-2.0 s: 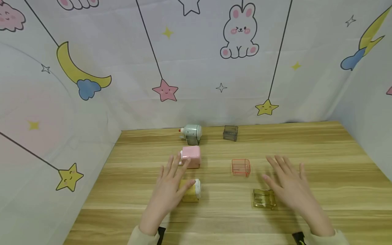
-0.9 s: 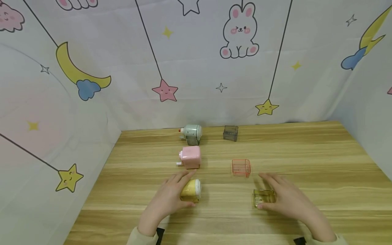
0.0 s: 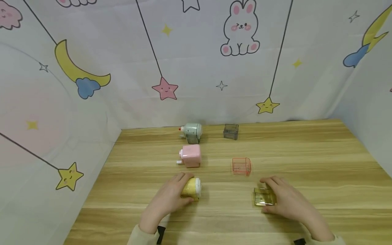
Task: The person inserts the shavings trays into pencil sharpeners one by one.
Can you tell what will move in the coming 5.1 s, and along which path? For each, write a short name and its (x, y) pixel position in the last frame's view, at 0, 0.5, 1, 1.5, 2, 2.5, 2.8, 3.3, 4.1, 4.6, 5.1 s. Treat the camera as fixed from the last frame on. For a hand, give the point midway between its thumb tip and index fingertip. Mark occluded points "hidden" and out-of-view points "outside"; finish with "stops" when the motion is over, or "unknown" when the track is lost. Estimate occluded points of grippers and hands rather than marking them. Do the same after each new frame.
yellow pencil sharpener: (190, 188) (190, 188) (190, 188) (191, 188) (195, 188) (196, 188) (199, 188) (200, 189) (203, 188) (204, 189) (207, 189)
transparent yellow shavings tray: (265, 197) (264, 197) (264, 197) (261, 196) (257, 195) (253, 194) (250, 194) (246, 194) (243, 194) (239, 194) (237, 194)
left hand: (191, 186) (190, 186) (191, 187) (192, 187) (195, 187) (197, 187) (198, 187) (200, 187) (203, 187) (204, 188) (206, 188)
right hand: (255, 193) (256, 196) (257, 197) (255, 195) (251, 194) (247, 194) (244, 194) (241, 193) (237, 194) (234, 194) (232, 193)

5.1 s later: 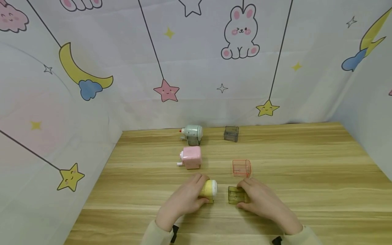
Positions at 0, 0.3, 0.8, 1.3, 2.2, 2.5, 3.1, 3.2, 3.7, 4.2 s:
yellow pencil sharpener: (207, 190) (208, 190) (210, 190) (211, 191) (214, 192) stops
transparent yellow shavings tray: (238, 195) (237, 195) (235, 196) (233, 195) (231, 196) stops
left hand: (206, 189) (207, 189) (209, 190) (210, 190) (213, 192) stops
right hand: (232, 195) (231, 195) (230, 195) (228, 195) (225, 196) (225, 196) (224, 196) (223, 195) stops

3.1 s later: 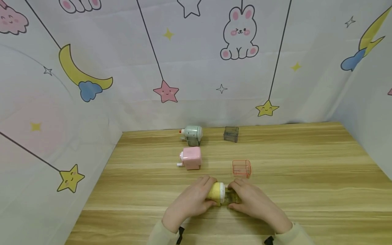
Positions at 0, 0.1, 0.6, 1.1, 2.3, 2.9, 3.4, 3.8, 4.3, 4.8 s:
right hand: (224, 196) (223, 196) (221, 196) (221, 196) (219, 197) (218, 197) (216, 195) (213, 193) stops

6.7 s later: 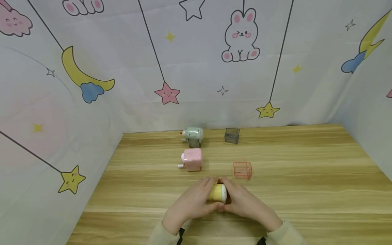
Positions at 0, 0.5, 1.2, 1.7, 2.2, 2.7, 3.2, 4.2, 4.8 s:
left hand: (218, 189) (215, 179) (204, 167) (196, 160) (193, 157) (192, 155) (193, 155) stops
right hand: (213, 193) (218, 193) (224, 183) (228, 174) (233, 170) (236, 169) stops

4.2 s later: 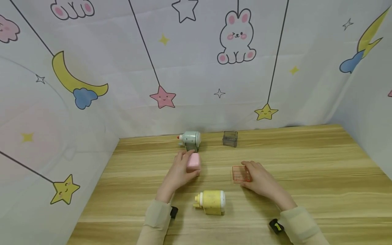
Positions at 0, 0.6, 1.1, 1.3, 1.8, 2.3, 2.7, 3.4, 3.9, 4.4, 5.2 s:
pink pencil sharpener: (193, 163) (192, 162) (192, 163) (193, 163) (195, 163) (198, 163) (201, 163) (206, 164) (209, 164) stops
transparent pink shavings tray: (241, 174) (239, 174) (236, 173) (234, 173) (231, 173) (229, 173) (227, 172) (225, 172) (223, 173) stops
left hand: (194, 160) (193, 160) (193, 160) (194, 161) (195, 160) (199, 161) (202, 161) (207, 162) stops
right hand: (236, 171) (235, 173) (231, 173) (230, 173) (227, 172) (225, 172) (223, 171) (220, 171) (218, 171) stops

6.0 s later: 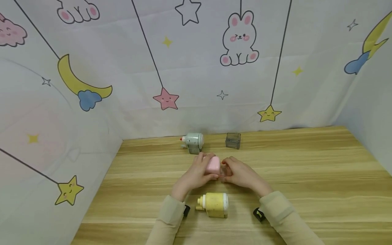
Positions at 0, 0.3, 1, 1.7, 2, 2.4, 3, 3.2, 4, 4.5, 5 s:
right hand: (218, 170) (215, 170) (216, 169) (214, 168) (213, 168) stops

